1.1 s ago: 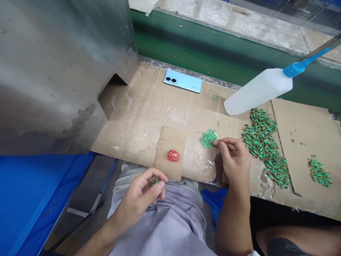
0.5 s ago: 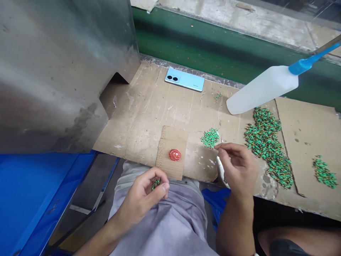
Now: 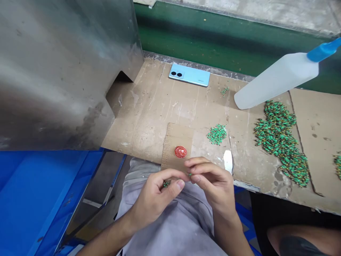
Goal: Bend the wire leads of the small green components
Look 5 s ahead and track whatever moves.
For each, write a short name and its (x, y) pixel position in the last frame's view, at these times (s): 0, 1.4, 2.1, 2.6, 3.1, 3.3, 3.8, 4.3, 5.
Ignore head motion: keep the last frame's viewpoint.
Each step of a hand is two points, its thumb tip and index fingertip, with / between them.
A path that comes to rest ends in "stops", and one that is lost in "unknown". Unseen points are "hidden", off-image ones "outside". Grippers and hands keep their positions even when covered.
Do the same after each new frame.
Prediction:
bunch of green and gold components: (166, 184) (161, 168) (159, 168) (156, 167) (156, 165) (148, 164) (146, 177) (146, 178) (139, 180)
small green component with wire lead: (190, 174) (188, 155) (187, 154) (186, 154) (188, 156) (175, 169) (160, 171) (163, 173) (167, 184)
left hand: (185, 180)/(189, 184) (172, 167)/(175, 166) (170, 165)/(167, 167) (169, 164)/(170, 164) (165, 162)/(165, 161) (154, 160)/(156, 159) (156, 175)/(161, 172) (157, 175)/(159, 174) (153, 182)/(151, 182)
right hand: (191, 175)/(192, 175) (191, 155)/(189, 155) (189, 155)/(188, 156) (188, 155)/(187, 156) (191, 158)/(190, 160) (179, 169)/(176, 173) (167, 171)/(164, 175) (170, 172)/(166, 177) (168, 185)/(168, 191)

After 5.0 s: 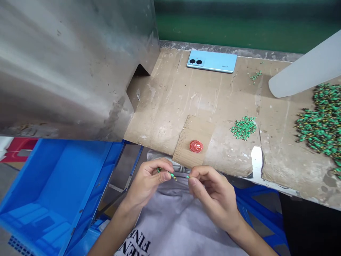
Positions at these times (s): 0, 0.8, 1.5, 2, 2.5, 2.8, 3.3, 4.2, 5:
bunch of green and gold components: (160, 171) (169, 178) (167, 178) (167, 178) (167, 177) hidden hidden hidden (170, 162)
small green component with wire lead: (188, 177) (189, 187) (185, 190) (186, 191) (188, 189) (188, 191) (189, 193) (197, 191) hidden
left hand: (174, 174)/(171, 173) (194, 193)/(190, 185) (190, 199)/(183, 189) (191, 196)/(182, 192) (195, 199)/(181, 184) (198, 205)/(179, 191) (200, 204)/(176, 189) (208, 201)/(174, 188) (172, 156)/(175, 153)
right hand: (189, 178)/(189, 183) (188, 183)/(191, 191) (187, 192)/(185, 193) (185, 198)/(185, 195) (188, 194)/(187, 191) (188, 197)/(189, 195) (191, 196)/(190, 199) (197, 202)/(195, 199) (255, 129)/(252, 126)

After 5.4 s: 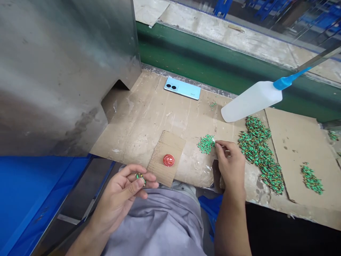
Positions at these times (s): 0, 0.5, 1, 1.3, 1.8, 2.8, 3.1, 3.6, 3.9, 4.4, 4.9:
bunch of green and gold components: (141, 178) (143, 178) (140, 179) (142, 179) (144, 182) (147, 189) (146, 190) (148, 180) (141, 171) stops
small green component with wire lead: hidden hidden (212, 146) (213, 149) (178, 181) (167, 193) (167, 191) (173, 176) (176, 163) stops
left hand: (147, 179)/(145, 173) (150, 177)/(151, 173) (153, 176)/(153, 175) (154, 180)/(155, 180) (163, 184)/(167, 183) (166, 192)/(165, 195) (165, 190)/(165, 193) (158, 178)/(162, 176) (148, 169)/(151, 163) (149, 170)/(153, 165) (153, 172)/(151, 166)
right hand: (217, 145)/(214, 144) (216, 146)/(216, 146) (216, 147)/(214, 146) (218, 148)/(216, 147) (178, 180)/(185, 178) (169, 193)/(164, 195) (169, 189)/(167, 195) (174, 177)/(173, 182) (178, 166)/(177, 170) stops

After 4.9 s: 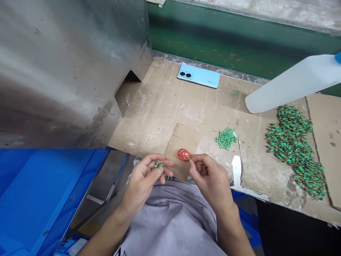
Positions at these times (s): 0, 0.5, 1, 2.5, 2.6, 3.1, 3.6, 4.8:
bunch of green and gold components: (159, 165) (158, 164) (143, 168) (142, 174) (141, 174) (148, 177) (159, 177) (158, 185)
small green component with wire lead: (190, 159) (192, 158) (173, 173) (170, 173) (169, 172) (174, 181) (178, 180) (175, 189)
left hand: (168, 166)/(166, 159) (167, 164)/(165, 162) (152, 164)/(155, 167) (157, 172)/(154, 171) (157, 172)/(151, 172) (166, 178)/(163, 174) (172, 181)/(171, 176) (176, 191)/(175, 186)
right hand: (192, 161)/(191, 165) (195, 160)/(194, 165) (179, 173)/(176, 178) (176, 169)/(174, 174) (176, 169)/(175, 174) (176, 181)/(177, 190) (179, 180)/(180, 187) (175, 186)/(178, 193)

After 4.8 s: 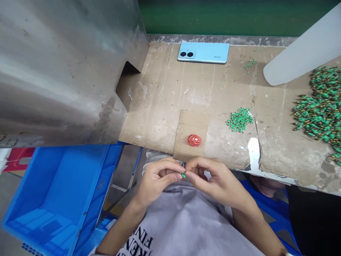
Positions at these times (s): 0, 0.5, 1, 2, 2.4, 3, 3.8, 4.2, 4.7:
bunch of green and gold components: (167, 173) (167, 173) (166, 174) (165, 175) (163, 175) (172, 175) (165, 157) (163, 165) (180, 173)
small green component with wire lead: hidden hidden hidden hidden hidden hidden hidden (252, 119) (215, 159)
left hand: (185, 177)/(184, 172) (186, 179)/(184, 176) (180, 175)/(180, 173) (178, 175)/(184, 173) (176, 176)/(181, 177) (182, 175)/(189, 180) (171, 158)/(171, 155) (174, 162)/(179, 168) (198, 172)/(205, 172)
right hand: (184, 173)/(188, 179) (185, 176)/(186, 183) (182, 179)/(184, 175) (190, 177)/(181, 181) (189, 179)/(180, 183) (196, 181)/(185, 180) (262, 121)/(258, 117) (256, 119)/(253, 121) (219, 159)/(214, 161)

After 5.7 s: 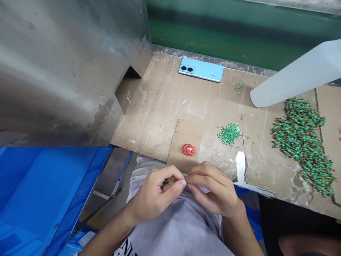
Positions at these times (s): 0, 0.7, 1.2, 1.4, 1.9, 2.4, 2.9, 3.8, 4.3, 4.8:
bunch of green and gold components: (167, 181) (170, 180) (164, 160) (159, 160) (163, 163) (167, 161) (161, 161) (170, 173) (164, 175) (168, 173)
small green component with wire lead: (186, 182) (188, 180) (196, 151) (201, 151) (197, 152) (196, 152) (185, 166) (174, 166) (178, 169) (190, 176)
left hand: (184, 181)/(180, 190) (187, 180)/(184, 188) (167, 160)/(171, 152) (164, 159)/(161, 154) (164, 159)/(164, 156) (165, 160)/(165, 160) (159, 159)/(158, 159) (169, 174)/(173, 175) (168, 176)/(160, 174) (170, 175)/(167, 171)
right hand: (190, 183)/(184, 184) (190, 178)/(189, 184) (199, 154)/(197, 156) (202, 153)/(201, 155) (199, 154)/(196, 157) (198, 154)/(196, 157) (189, 168)/(186, 170) (180, 166)/(178, 173) (182, 171)/(180, 174) (189, 175)/(190, 180)

